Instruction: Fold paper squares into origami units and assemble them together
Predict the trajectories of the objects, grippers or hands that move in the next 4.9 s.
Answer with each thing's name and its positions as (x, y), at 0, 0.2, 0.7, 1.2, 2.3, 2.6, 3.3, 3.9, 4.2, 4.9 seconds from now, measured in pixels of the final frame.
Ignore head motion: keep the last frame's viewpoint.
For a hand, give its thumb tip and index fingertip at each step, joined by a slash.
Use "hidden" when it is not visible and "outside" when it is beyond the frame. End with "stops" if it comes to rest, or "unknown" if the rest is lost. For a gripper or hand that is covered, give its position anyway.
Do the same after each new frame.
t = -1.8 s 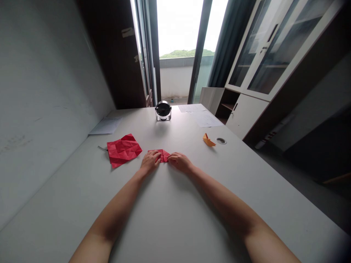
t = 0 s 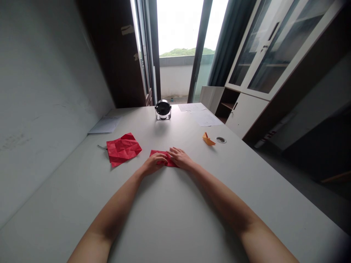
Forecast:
left hand: (165, 164)/(168, 163) (165, 164)/(168, 162) (165, 164)/(167, 161) (165, 164)/(168, 161) (167, 162)/(166, 149) (161, 155)/(158, 145) (162, 153)/(161, 146) (164, 156)/(165, 155) (165, 158)/(166, 160) (163, 156)/(163, 161)

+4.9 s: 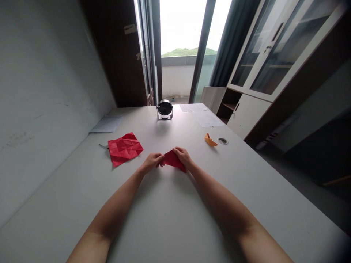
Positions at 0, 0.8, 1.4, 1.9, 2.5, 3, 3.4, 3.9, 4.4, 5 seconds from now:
folded red origami paper: (173, 159) (162, 157) (158, 155) (159, 155) (167, 155) (169, 156) (165, 155) (163, 153) (162, 152) (165, 153)
left hand: (165, 156)/(165, 161) (161, 152)/(162, 154) (156, 148)/(155, 150) (157, 149)/(158, 151) (158, 150)/(158, 151) (164, 153)/(164, 146) (159, 153)/(161, 149) (157, 154)/(159, 149) (155, 153)/(159, 148) (158, 150)/(161, 149)
right hand: (173, 149)/(175, 154) (171, 153)/(170, 153) (175, 147)/(170, 150) (165, 156)/(163, 156) (167, 157)/(165, 155) (173, 151)/(171, 151) (172, 152)/(170, 150) (174, 153)/(172, 150) (172, 154)/(170, 150) (172, 151)/(171, 153)

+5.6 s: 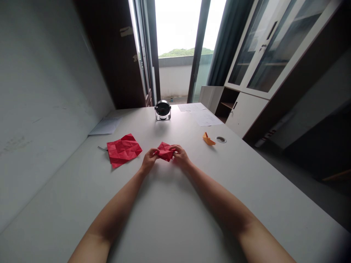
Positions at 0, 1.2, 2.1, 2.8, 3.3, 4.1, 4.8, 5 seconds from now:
folded red origami paper: (165, 152) (166, 159) (164, 164) (164, 160) (168, 162) (163, 151) (165, 150) (163, 153)
left hand: (160, 155)/(159, 152) (162, 155)/(164, 153) (160, 153)/(161, 157) (158, 152)/(159, 155) (162, 154)/(162, 158) (155, 149)/(155, 150) (159, 153)/(159, 152) (156, 151)/(160, 150)
right hand: (173, 153)/(170, 150) (169, 152)/(168, 151) (167, 154)/(171, 159) (169, 151)/(169, 156) (171, 149)/(172, 155) (167, 153)/(164, 154) (168, 150)/(167, 151) (166, 153)/(168, 153)

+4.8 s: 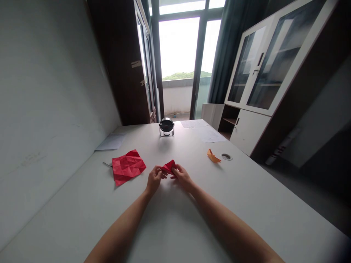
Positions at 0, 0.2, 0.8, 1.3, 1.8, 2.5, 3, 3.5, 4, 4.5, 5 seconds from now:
folded red origami paper: (169, 167) (167, 170) (169, 172) (167, 171) (166, 174) (167, 175) (167, 175) (168, 175) (169, 175) (170, 177) (169, 170)
left hand: (163, 170)/(163, 169) (160, 168)/(164, 167) (166, 172)/(168, 170) (163, 169)/(164, 171) (166, 170)/(165, 174) (167, 171)/(167, 172) (166, 170)/(166, 172) (167, 171)/(167, 173) (167, 171)/(168, 173) (168, 172)/(169, 174) (164, 170)/(165, 173)
right hand: (173, 167)/(171, 168) (170, 170)/(172, 171) (171, 170)/(172, 173) (172, 169)/(174, 174) (171, 171)/(174, 176) (168, 175)/(171, 179) (171, 170)/(173, 179) (176, 165)/(175, 175) (170, 172)/(171, 175) (176, 165)/(176, 174) (175, 166)/(174, 174)

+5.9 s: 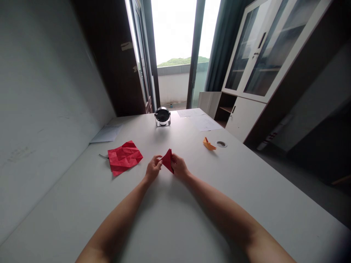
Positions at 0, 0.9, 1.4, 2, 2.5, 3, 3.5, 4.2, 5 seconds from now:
folded red origami paper: (168, 161) (167, 162) (165, 163) (159, 164) (159, 165) (161, 165) (166, 161) (164, 160) (162, 161)
right hand: (169, 160)/(169, 160) (167, 162)/(166, 161) (167, 161)/(166, 159) (164, 167)/(161, 163) (163, 168)/(160, 164) (164, 165)/(162, 161) (172, 160)/(168, 156) (171, 161)/(167, 159) (169, 161)/(168, 160)

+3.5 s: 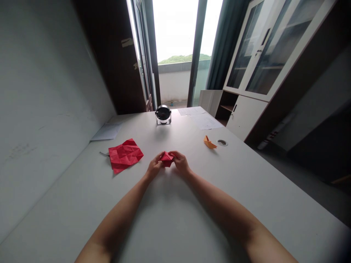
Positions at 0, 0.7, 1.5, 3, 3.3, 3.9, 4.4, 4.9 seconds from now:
left hand: (164, 162)/(164, 152) (161, 160)/(163, 152) (158, 157)/(161, 152) (159, 156)/(159, 152) (163, 158)/(162, 158) stops

